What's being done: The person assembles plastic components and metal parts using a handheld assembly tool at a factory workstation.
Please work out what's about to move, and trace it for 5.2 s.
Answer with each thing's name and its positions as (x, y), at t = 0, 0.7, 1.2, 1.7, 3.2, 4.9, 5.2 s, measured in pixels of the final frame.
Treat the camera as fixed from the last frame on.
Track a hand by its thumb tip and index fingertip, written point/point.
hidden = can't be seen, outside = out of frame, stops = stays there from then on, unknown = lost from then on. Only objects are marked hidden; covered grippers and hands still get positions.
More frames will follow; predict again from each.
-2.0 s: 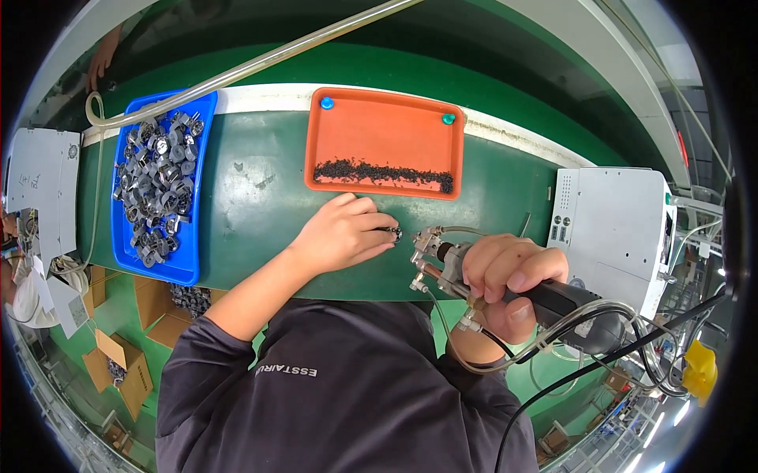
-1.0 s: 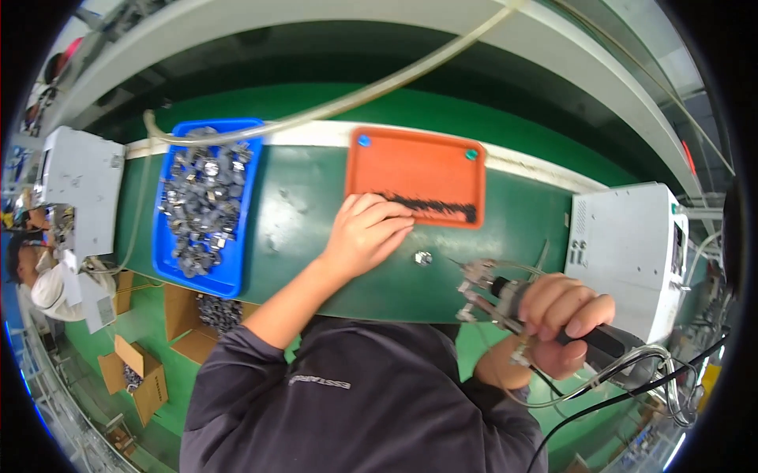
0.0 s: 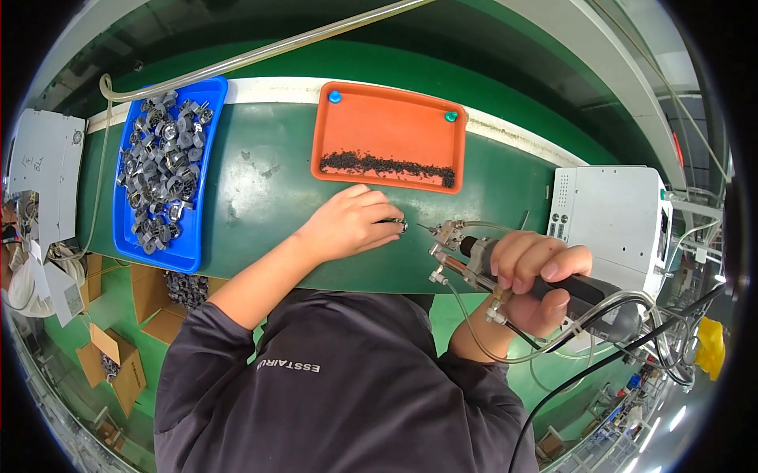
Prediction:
handheld power screwdriver with screw feeder: (539, 276) (521, 272) (517, 273) (516, 264) (511, 285) (518, 291) (517, 291)
small gray plastic and metal component: (136, 65) (136, 65) (136, 65) (136, 65) (136, 65) (197, 42) (197, 45)
left hand: (392, 236)/(395, 229) (393, 237)/(394, 230) (392, 237)/(394, 229) (394, 237)/(394, 230) (389, 238)/(395, 229) (208, 51)/(214, 42) (220, 51)/(222, 41)
right hand: (560, 309)/(552, 269) (521, 302)/(520, 267) (513, 303)/(514, 267) (470, 258)/(497, 246) (507, 309)/(510, 275) (539, 315)/(545, 274) (544, 324)/(548, 286)

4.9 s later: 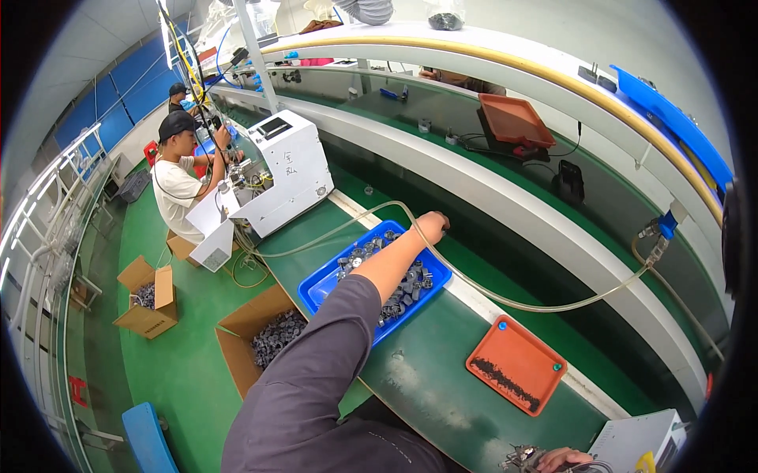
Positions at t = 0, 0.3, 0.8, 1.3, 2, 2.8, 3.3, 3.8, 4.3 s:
handheld power screwdriver with screw feeder: (547, 464) (548, 460) (565, 462) (556, 462) (553, 453) (551, 445) (568, 463) (555, 453) (549, 447)
small gray plastic and metal component: (445, 227) (449, 234) (488, 409) (501, 415) stops
left hand: (440, 232)/(445, 228) (451, 242)/(454, 235) (470, 420)/(478, 412) (474, 426)/(480, 422) stops
right hand: outside/(567, 458) outside/(566, 462) (553, 464)/(575, 457) (551, 469)/(558, 459) (549, 456)/(555, 448) (533, 440)/(546, 439) (577, 471)/(578, 456) (558, 461)/(561, 449) (545, 454)/(549, 445)

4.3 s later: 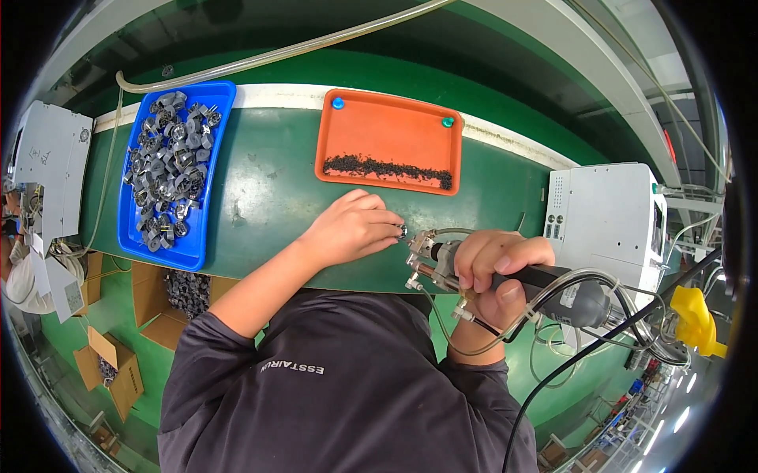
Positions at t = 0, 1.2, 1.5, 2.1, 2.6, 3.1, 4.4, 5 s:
handheld power screwdriver with screw feeder: (509, 272) (549, 325) (537, 294) (540, 322) (551, 313) (533, 300) (515, 282) (547, 286)
small gray plastic and metal component: (402, 231) (358, 203) hidden hidden hidden hidden hidden hidden
small gray plastic and metal component: (167, 70) (167, 70) (167, 70) (200, 72) (289, 115) (406, 240) stops
left hand: (390, 242)/(395, 233) (344, 216)/(343, 207) (167, 169)/(160, 167) (197, 77)/(198, 71) (283, 130)/(283, 124) (397, 253)/(401, 244) stops
right hand: (508, 289)/(505, 264) (558, 357)/(556, 317) (539, 319)/(534, 277) (520, 337)/(530, 304) (542, 346)/(549, 304) (530, 327)/(532, 289) (494, 284)/(505, 268) (573, 304)/(566, 278)

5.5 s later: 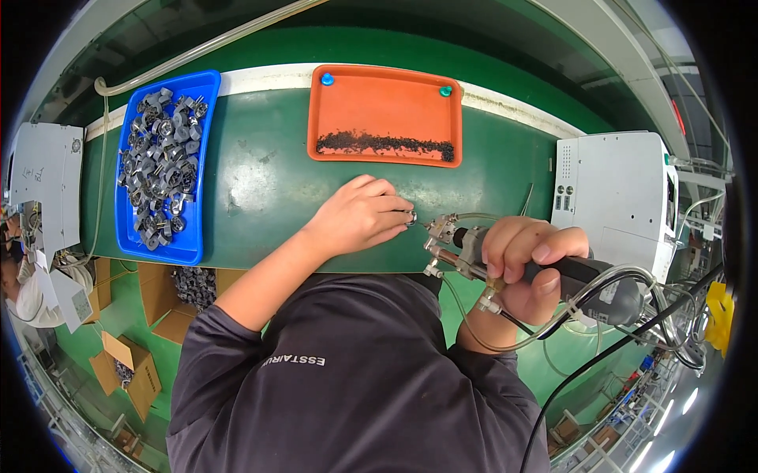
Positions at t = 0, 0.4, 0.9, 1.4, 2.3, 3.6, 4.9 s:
handheld power screwdriver with screw feeder: (535, 265) (529, 268) (516, 265) (572, 306) (549, 291) (549, 294) (546, 235)
small gray plastic and metal component: (410, 218) (410, 218) (409, 215) (231, 141) hidden hidden hidden
left hand: (400, 230)/(406, 220) (399, 230)/(404, 221) (397, 226)/(399, 218) (247, 159)/(240, 153) unknown
right hand: (552, 281)/(544, 251) (534, 293)/(529, 259) (480, 288)/(497, 266) (579, 332)/(580, 290) (548, 308)/(550, 266) (542, 308)/(548, 267) (548, 273)/(544, 214)

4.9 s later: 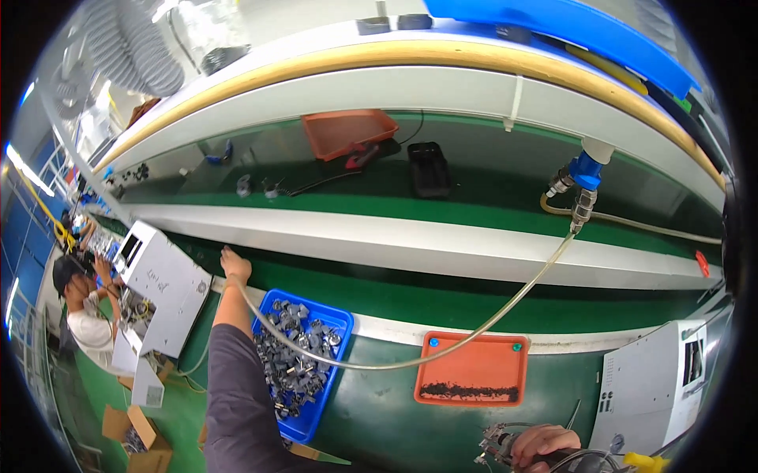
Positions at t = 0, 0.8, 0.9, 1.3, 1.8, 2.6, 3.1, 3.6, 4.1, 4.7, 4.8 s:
handheld power screwdriver with screw feeder: (547, 456) (552, 469) (558, 466) (563, 464) (557, 466) (539, 464) (533, 464) (530, 454) (541, 464) (528, 467) (528, 466)
small gray plastic and metal component: hidden hidden (280, 278) (444, 430) (461, 431) (466, 432) stops
left hand: (236, 260)/(220, 245) (272, 266)/(260, 242) (292, 283)/(282, 253) (450, 436)/(459, 412) (454, 441)/(459, 426) (459, 441)/(461, 436) stops
right hand: outside/(549, 447) outside/(544, 459) outside/(550, 462) outside/(575, 457) outside/(562, 462) outside/(543, 462) outside/(537, 462) (516, 457)/(524, 446) outside/(556, 457) outside/(532, 462) outside/(530, 463)

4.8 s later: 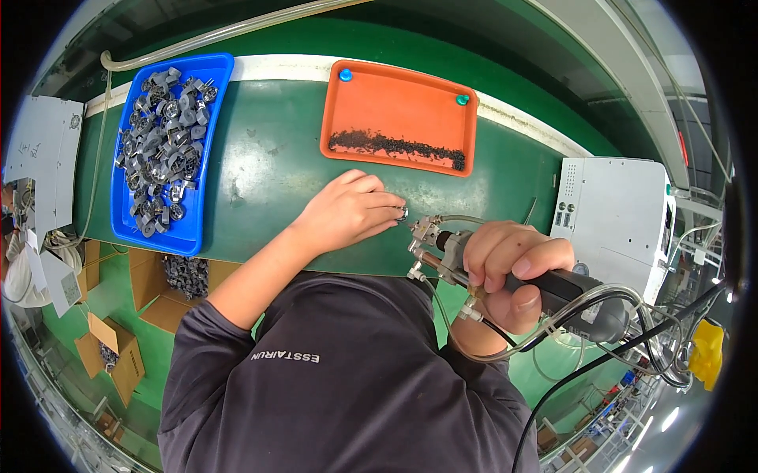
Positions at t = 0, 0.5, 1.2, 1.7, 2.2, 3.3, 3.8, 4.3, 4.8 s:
handheld power screwdriver with screw feeder: (523, 274) (516, 274) (500, 261) (573, 322) (563, 283) (575, 290) (575, 277) (566, 282) (568, 295)
small gray plastic and metal component: (402, 213) (402, 213) (405, 213) (328, 163) hidden hidden hidden hidden hidden
small gray plastic and metal component: hidden hidden hidden (86, 77) hidden hidden (379, 212) (386, 214) (392, 216)
left hand: (390, 225)/(395, 215) (392, 225)/(396, 215) (388, 223)/(389, 220) (318, 178)/(317, 172) (152, 104)/(149, 94) (150, 50)/(145, 47) (382, 223)/(377, 204) (403, 237)/(410, 217) (407, 183)/(412, 172)
right hand: (527, 304)/(524, 268) (522, 304)/(519, 267) (460, 271)/(481, 251) (584, 346)/(585, 305) (572, 330)/(569, 281) (590, 328)/(589, 293) (604, 324)/(605, 279) (595, 329)/(590, 287) (588, 342)/(588, 301)

